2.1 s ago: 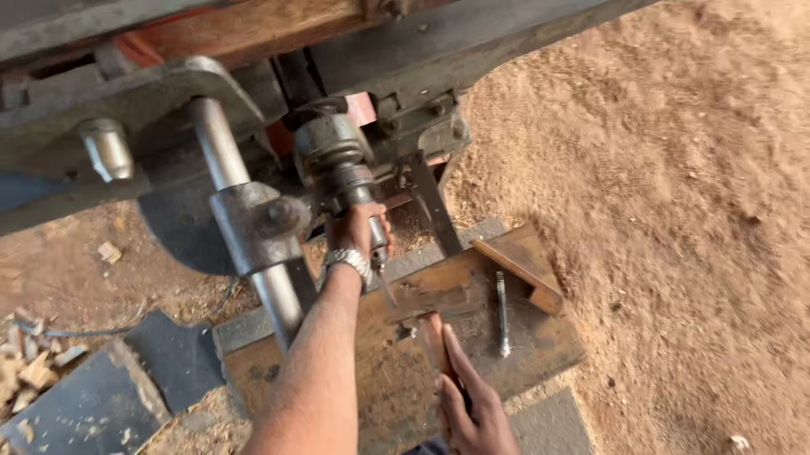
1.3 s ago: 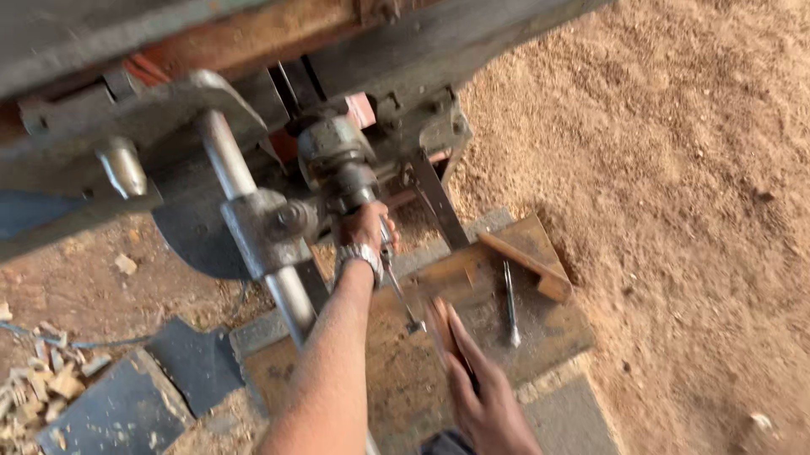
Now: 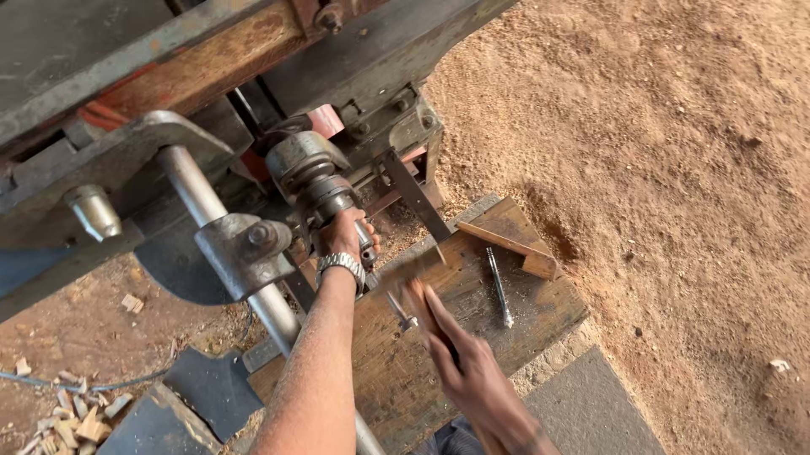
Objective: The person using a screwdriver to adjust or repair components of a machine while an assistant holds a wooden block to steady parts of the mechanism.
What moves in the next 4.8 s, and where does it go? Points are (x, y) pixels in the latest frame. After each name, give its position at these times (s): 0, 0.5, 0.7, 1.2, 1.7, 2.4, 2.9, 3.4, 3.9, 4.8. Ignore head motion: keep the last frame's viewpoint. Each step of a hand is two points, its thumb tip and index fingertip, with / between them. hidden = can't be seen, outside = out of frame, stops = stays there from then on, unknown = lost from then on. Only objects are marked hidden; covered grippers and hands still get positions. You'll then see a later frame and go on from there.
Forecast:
hammer with wooden handle: (432, 322) (449, 351) (428, 323) (448, 346) (442, 334) (456, 350) (430, 324) (432, 314) (452, 347) (437, 336)

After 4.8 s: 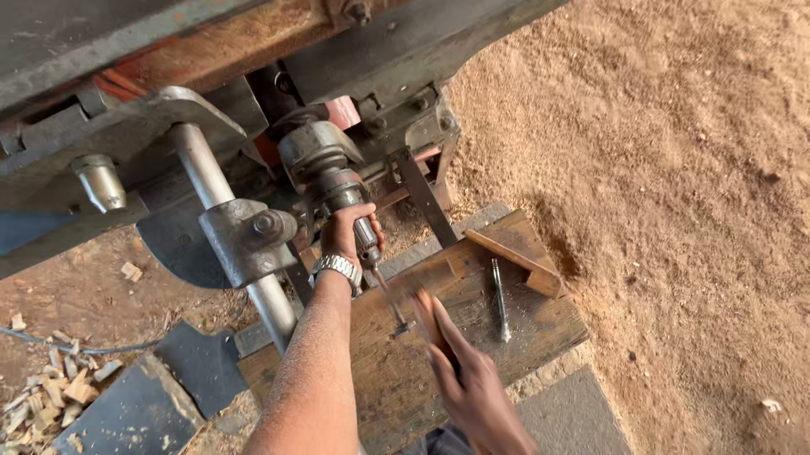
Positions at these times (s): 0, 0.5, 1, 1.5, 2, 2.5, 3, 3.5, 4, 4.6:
hammer with wooden handle: (437, 337) (422, 313) (431, 333) (534, 309) (632, 326) (519, 336) (498, 324) (446, 339) (432, 323) (447, 347)
right hand: (429, 352)/(435, 308) (425, 338)/(431, 293) (421, 349)/(428, 301) (519, 322)/(535, 280) (620, 321)/(651, 292) (513, 355)/(520, 325) (492, 329)/(484, 308) (436, 347)/(441, 298) (420, 336)/(436, 286) (428, 342)/(439, 291)

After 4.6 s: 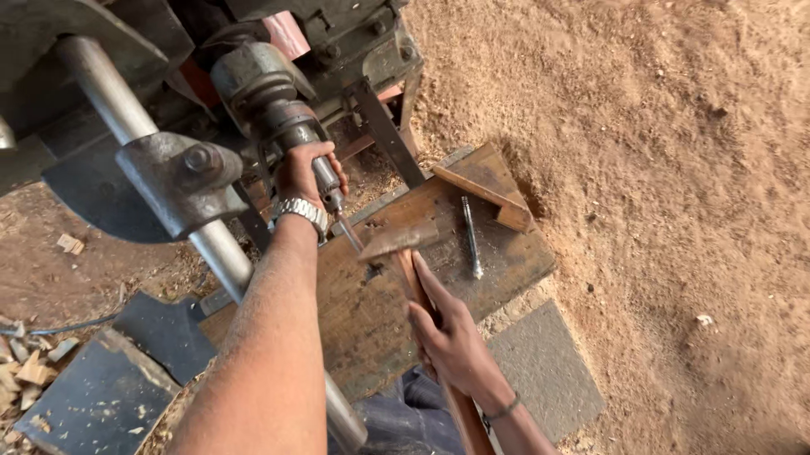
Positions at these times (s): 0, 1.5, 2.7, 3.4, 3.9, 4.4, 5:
hammer with wooden handle: (420, 300) (412, 298) (404, 301) (410, 308) (397, 287) (387, 275) (409, 298)
left hand: (328, 146)/(325, 152) (325, 143)/(326, 151) (325, 143)/(309, 151) (336, 155)/(331, 159) stops
right hand: (401, 295)/(410, 243) (400, 302)/(409, 250) (388, 300)/(395, 241) (386, 299)/(393, 241) (389, 299)/(398, 248) (386, 292)/(393, 233) (392, 296)/(399, 240)

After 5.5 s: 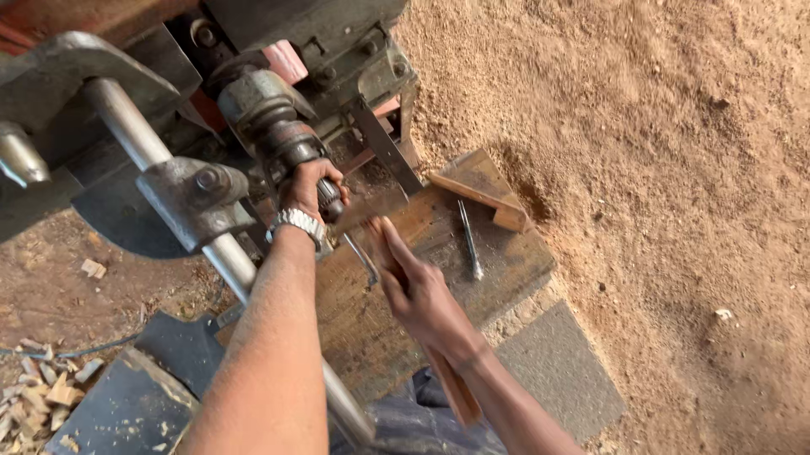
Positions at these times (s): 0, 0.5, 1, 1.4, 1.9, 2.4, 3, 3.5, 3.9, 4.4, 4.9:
hammer with wooden handle: (396, 270) (404, 282) (422, 308) (421, 309) (405, 290) (398, 275) (419, 301) (397, 277) (423, 279) (451, 305) (428, 296)
right hand: (393, 290)/(396, 235) (399, 293)/(396, 236) (404, 303)/(407, 247) (405, 309)/(405, 250) (398, 302)/(399, 246) (399, 296)/(399, 243) (398, 295)/(397, 230) (387, 291)/(395, 237) (408, 301)/(422, 248) (446, 304)/(437, 291) (428, 312)/(426, 268)

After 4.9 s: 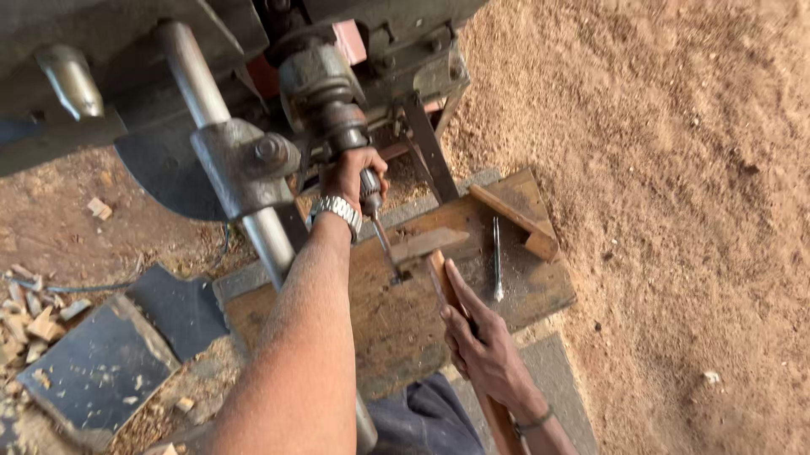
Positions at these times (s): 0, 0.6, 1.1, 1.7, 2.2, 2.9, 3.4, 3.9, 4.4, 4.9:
hammer with wooden handle: (451, 302) (473, 295) (441, 310) (428, 310) (435, 315) (432, 335) (417, 297) (500, 285) (463, 307) (449, 320)
right hand: (449, 318)/(452, 273) (461, 297)/(456, 283) (448, 330)/(444, 291) (431, 322)/(427, 284) (432, 331)/(429, 289) (425, 323)/(422, 284) (414, 317)/(418, 269) (498, 314)/(491, 295) (457, 324)/(461, 278) (443, 344)/(459, 290)

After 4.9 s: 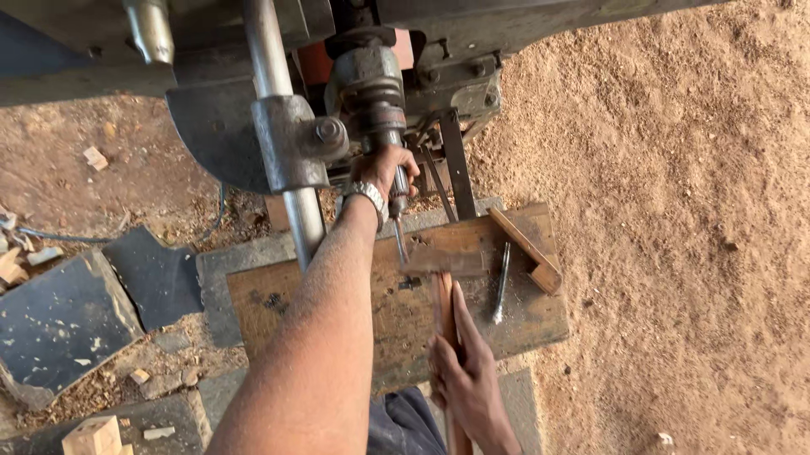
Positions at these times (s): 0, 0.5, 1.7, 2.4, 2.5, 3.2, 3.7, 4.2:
hammer with wooden handle: (447, 326) (445, 321) (439, 298) (442, 318) (431, 297) (442, 321) (432, 282) (437, 295)
left hand: (415, 168)/(407, 163) (412, 165)/(404, 161) (404, 163)/(397, 163) (403, 156)/(393, 152) (399, 159)/(390, 157) (407, 148)/(401, 151) (405, 160)/(399, 159) (407, 160)/(397, 156)
right hand: (439, 348)/(460, 299) (428, 325)/(452, 273) (426, 303)/(452, 248) (425, 317)/(452, 262) (418, 319)/(441, 267) (432, 304)/(453, 255) (426, 307)/(447, 258) (427, 297)/(452, 243)

